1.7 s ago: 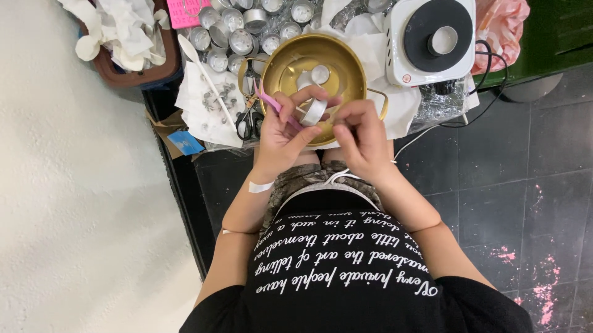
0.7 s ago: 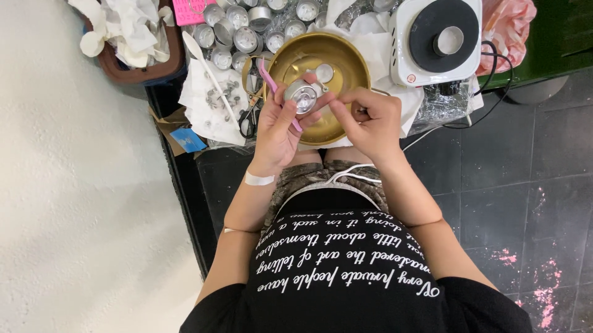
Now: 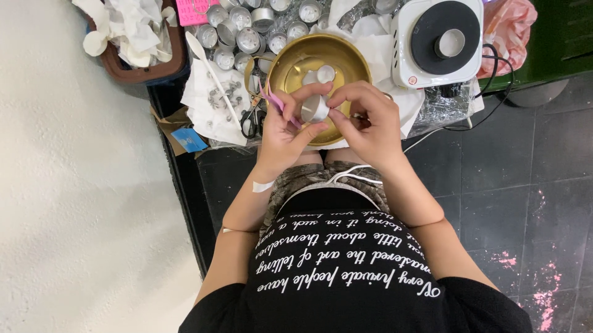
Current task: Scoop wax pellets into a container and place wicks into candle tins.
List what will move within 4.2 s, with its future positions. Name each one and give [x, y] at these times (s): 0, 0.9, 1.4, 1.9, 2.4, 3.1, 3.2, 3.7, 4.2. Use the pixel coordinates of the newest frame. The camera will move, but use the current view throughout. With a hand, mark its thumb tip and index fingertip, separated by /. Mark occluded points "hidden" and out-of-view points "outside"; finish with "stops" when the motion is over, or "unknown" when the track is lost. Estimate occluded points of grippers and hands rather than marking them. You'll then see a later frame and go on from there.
silver tealight candle tin: [314, 108] [306, 106] [305, 107] [313, 112] [276, 97] [280, 95] [287, 95] [306, 93] [324, 108]
pink curved tweezers: [278, 104] [273, 107] [273, 92] [279, 102] [255, 98] [256, 82] [263, 84] [284, 85] [298, 89]
metal needle tool with pink end: hidden hidden hidden hidden hidden [371, 107] [371, 107] [399, 120] [365, 109]
left hand: [324, 124]/[292, 112] [319, 118]/[285, 114] [303, 116]/[285, 108] [321, 128]/[291, 111] [297, 106]/[265, 101] [298, 100]/[272, 93] [301, 102]/[282, 92] [304, 101]/[296, 91] [333, 118]/[316, 104]
right hand: [335, 111]/[337, 103] [351, 95]/[358, 92] [336, 105]/[346, 105] [329, 111]/[331, 104] [357, 106]/[353, 92] [378, 115]/[387, 104] [366, 109]/[372, 98] [399, 134]/[404, 135] [366, 128]/[361, 123]

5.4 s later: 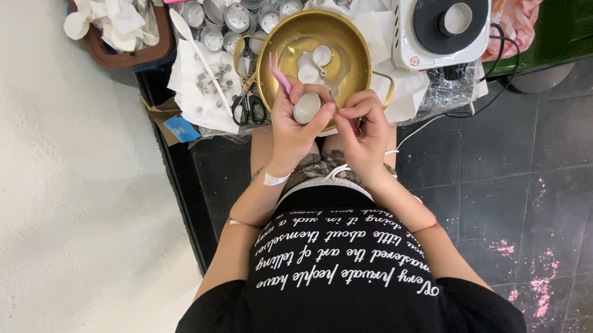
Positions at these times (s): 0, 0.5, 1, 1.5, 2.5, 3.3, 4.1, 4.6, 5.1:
silver tealight candle tin: [308, 108] [317, 117] [313, 126] [285, 123] [299, 99] [301, 101] [313, 96] [315, 96] [316, 91]
pink curved tweezers: [283, 81] [301, 88] [300, 93] [267, 96] [278, 80] [283, 71] [284, 77] [284, 76] [289, 74]
metal needle tool with pink end: [335, 105] [341, 138] [324, 150] [300, 144] [343, 108] hidden hidden hidden hidden
left hand: [331, 108]/[300, 100] [337, 119]/[315, 87] [335, 127]/[312, 85] [306, 123]/[292, 107] [320, 97]/[299, 83] [293, 119]/[296, 92] [304, 105]/[306, 89] [303, 103]/[304, 92] [296, 91]/[309, 85]
right hand: [335, 116]/[347, 116] [344, 118]/[343, 112] [352, 109]/[355, 106] [407, 40]/[402, 42] [370, 77]/[364, 78] [332, 114]/[328, 111] [341, 115]/[339, 112] [335, 118]/[333, 116] [331, 117]/[331, 113]

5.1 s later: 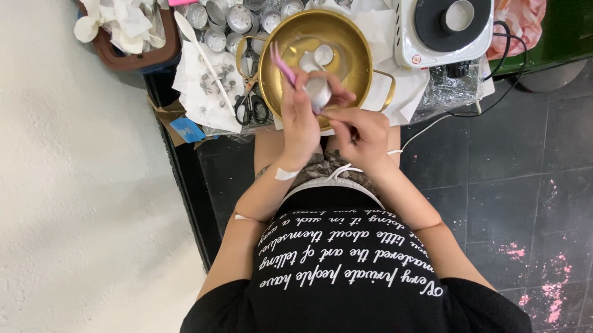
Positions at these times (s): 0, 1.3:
silver tealight candle tin: [317, 93] [297, 71]
left hand: [297, 94]/[311, 86] [267, 58]/[312, 53]
right hand: [333, 119]/[333, 114] [340, 88]/[348, 98]

